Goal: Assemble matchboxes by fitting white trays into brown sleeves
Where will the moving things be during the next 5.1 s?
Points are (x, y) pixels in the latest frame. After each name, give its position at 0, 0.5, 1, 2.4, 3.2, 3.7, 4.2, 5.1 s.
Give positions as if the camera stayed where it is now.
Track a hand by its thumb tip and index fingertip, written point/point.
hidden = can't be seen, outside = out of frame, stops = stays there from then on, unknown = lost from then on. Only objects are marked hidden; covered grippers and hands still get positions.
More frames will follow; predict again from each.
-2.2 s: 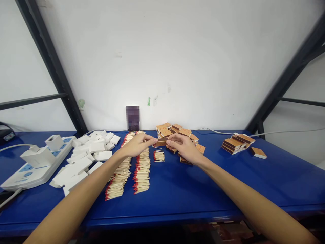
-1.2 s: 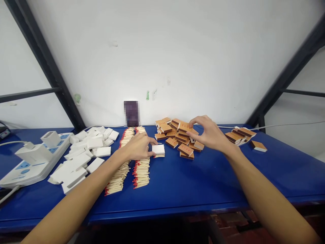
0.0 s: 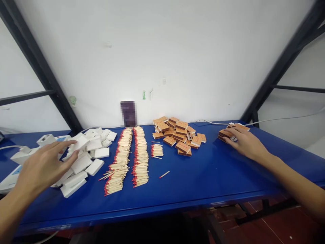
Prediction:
brown matchbox sleeve: (227, 133) (224, 135) (164, 167) (163, 145) (177, 149) (210, 139) (208, 144) (208, 144)
white matchbox tray: hidden (215, 134) (157, 165) hidden (158, 155) (154, 145) (80, 150) hidden
brown matchbox sleeve: hidden hidden hidden hidden hidden hidden (238, 126) (165, 141)
left hand: (78, 150)/(76, 143) (75, 169)/(76, 163) (132, 110)/(142, 118) (158, 145)/(159, 145) (152, 160)/(161, 150) (149, 150)/(153, 142) (78, 159)/(77, 150) (163, 145)/(166, 134)
right hand: (225, 137)/(224, 132) (223, 137)/(220, 132) (162, 162)/(161, 165) (167, 141)/(167, 142) (182, 154)/(176, 147) (209, 141)/(212, 136) (233, 126)/(238, 122) (161, 148)/(158, 137)

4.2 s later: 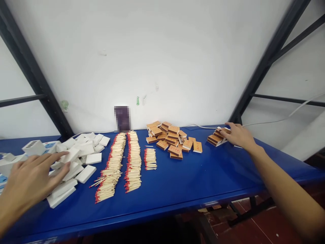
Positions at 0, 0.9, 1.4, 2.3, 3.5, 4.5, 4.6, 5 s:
brown matchbox sleeve: (224, 131) (158, 145) (160, 145) (157, 158) (190, 139) (190, 141) (190, 141) hidden
white matchbox tray: hidden hidden (150, 145) (147, 159) (150, 158) (76, 152) stops
brown matchbox sleeve: hidden hidden hidden hidden hidden (220, 131) (220, 128) (167, 147)
left hand: (67, 165)/(67, 156) (155, 149)/(158, 139) (152, 150)/(155, 141) (147, 164)/(151, 157) (144, 165)/(148, 158) (75, 152)/(75, 149) (76, 147)/(78, 143) (151, 152)/(156, 140)
right hand: (220, 130)/(224, 126) (153, 153)/(150, 142) (154, 151)/(153, 141) (159, 164)/(159, 161) (188, 139)/(190, 137) (221, 133)/(224, 133) (219, 130)/(222, 130) (171, 152)/(172, 147)

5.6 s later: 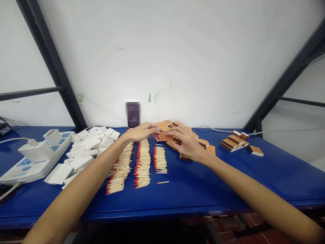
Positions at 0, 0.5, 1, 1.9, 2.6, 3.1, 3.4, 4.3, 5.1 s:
brown matchbox sleeve: (165, 136) (155, 131) (156, 136) (172, 139) hidden hidden hidden hidden hidden
white matchbox tray: (157, 136) (153, 135) (149, 134) (160, 143) (131, 128) (93, 134) hidden hidden hidden
brown matchbox sleeve: hidden hidden hidden hidden (151, 133) (150, 130) (152, 126) stops
left hand: (162, 130)/(163, 135) (151, 133)/(148, 130) (149, 138)/(150, 133) (156, 146)/(155, 142) (128, 127)/(129, 125) (96, 136)/(95, 131) (97, 135)/(96, 132) (160, 137)/(160, 140) (158, 135)/(162, 137)
right hand: (171, 139)/(165, 136) (168, 140)/(163, 134) (167, 133)/(163, 133) (173, 142)/(170, 139) (164, 131)/(160, 125) (154, 131)/(151, 131) (163, 121)/(162, 124) (199, 143)/(192, 138) (230, 143)/(229, 142)

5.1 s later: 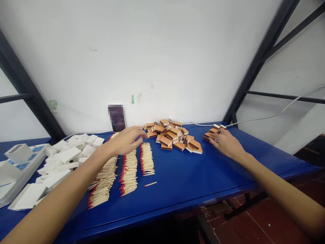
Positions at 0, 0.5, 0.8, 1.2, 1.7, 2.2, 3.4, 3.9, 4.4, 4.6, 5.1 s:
brown matchbox sleeve: hidden (216, 134) (167, 173) (152, 178) (156, 173) (155, 173) (176, 161) stops
white matchbox tray: hidden hidden (158, 174) (153, 174) (149, 174) (145, 174) (116, 161) (87, 167) (51, 175) hidden hidden
brown matchbox sleeve: hidden hidden hidden hidden hidden hidden hidden hidden (214, 133) (211, 133) (161, 189)
left hand: (142, 138)/(147, 140) (128, 150)/(136, 151) (162, 190)/(164, 167) (153, 185)/(156, 171) (153, 179)/(164, 173) (148, 179)/(152, 171) (112, 168)/(113, 160) unknown
right hand: (210, 137)/(210, 136) (208, 142)/(211, 140) (173, 181)/(175, 173) (160, 185)/(161, 174) (169, 163)/(163, 164) (160, 179)/(155, 170) (151, 186)/(154, 187) (197, 138)/(195, 135) (214, 135)/(214, 133) (209, 136)/(209, 132) (166, 198)/(168, 190)

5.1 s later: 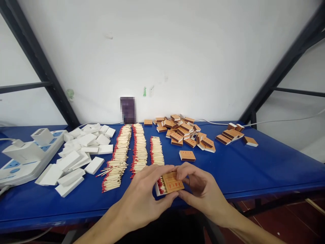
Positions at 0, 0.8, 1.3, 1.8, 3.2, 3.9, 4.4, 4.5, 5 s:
brown matchbox sleeve: (173, 182) (169, 174) (203, 144) (190, 146) stops
white matchbox tray: (160, 187) (158, 175) (161, 171) (154, 160) hidden hidden hidden hidden hidden
brown matchbox sleeve: hidden hidden hidden hidden (226, 143) (173, 152) (182, 162) (181, 162) (167, 141)
white matchbox tray: hidden hidden hidden hidden hidden (166, 152) (174, 163) (173, 162) (159, 140)
red-tipped matchstick: hidden hidden hidden (162, 191) hidden (169, 194) hidden hidden hidden
left hand: (175, 191)/(176, 168) (157, 179)/(162, 168) (156, 174)/(160, 167) (148, 166)/(150, 157) (166, 205)/(166, 187) (168, 197)/(167, 200) (161, 196)/(160, 193) (158, 192)/(160, 190) (160, 132)/(158, 142)
right hand: (178, 190)/(181, 182) (172, 171)/(168, 169) (203, 145)/(206, 144) (220, 136)/(221, 132) (225, 145)/(222, 141) (177, 157)/(171, 149) (184, 171)/(178, 159) (185, 170)/(178, 159) (173, 146)/(160, 141)

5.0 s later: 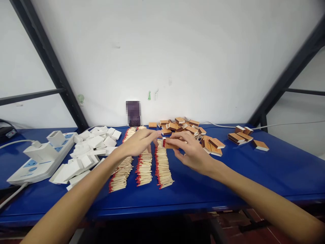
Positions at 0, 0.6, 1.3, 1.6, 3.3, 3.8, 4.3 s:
brown matchbox sleeve: (172, 144) (165, 143) (167, 145) (173, 145) hidden hidden hidden
white matchbox tray: (164, 142) (158, 142) (159, 145) (161, 145) (92, 139) (94, 142) hidden
brown matchbox with white tray: hidden hidden hidden hidden (231, 136) (229, 137) (199, 139)
left hand: (164, 135)/(162, 145) (160, 147)/(161, 140) (157, 148)/(160, 143) (157, 148)/(161, 142) (90, 145)/(89, 141) (90, 143)/(89, 138) (149, 157)/(151, 143)
right hand: (178, 148)/(165, 143) (167, 145)/(164, 142) (170, 148)/(168, 144) (174, 149)/(172, 143) (224, 140)/(224, 135) (230, 140)/(229, 135) (206, 146)/(202, 134)

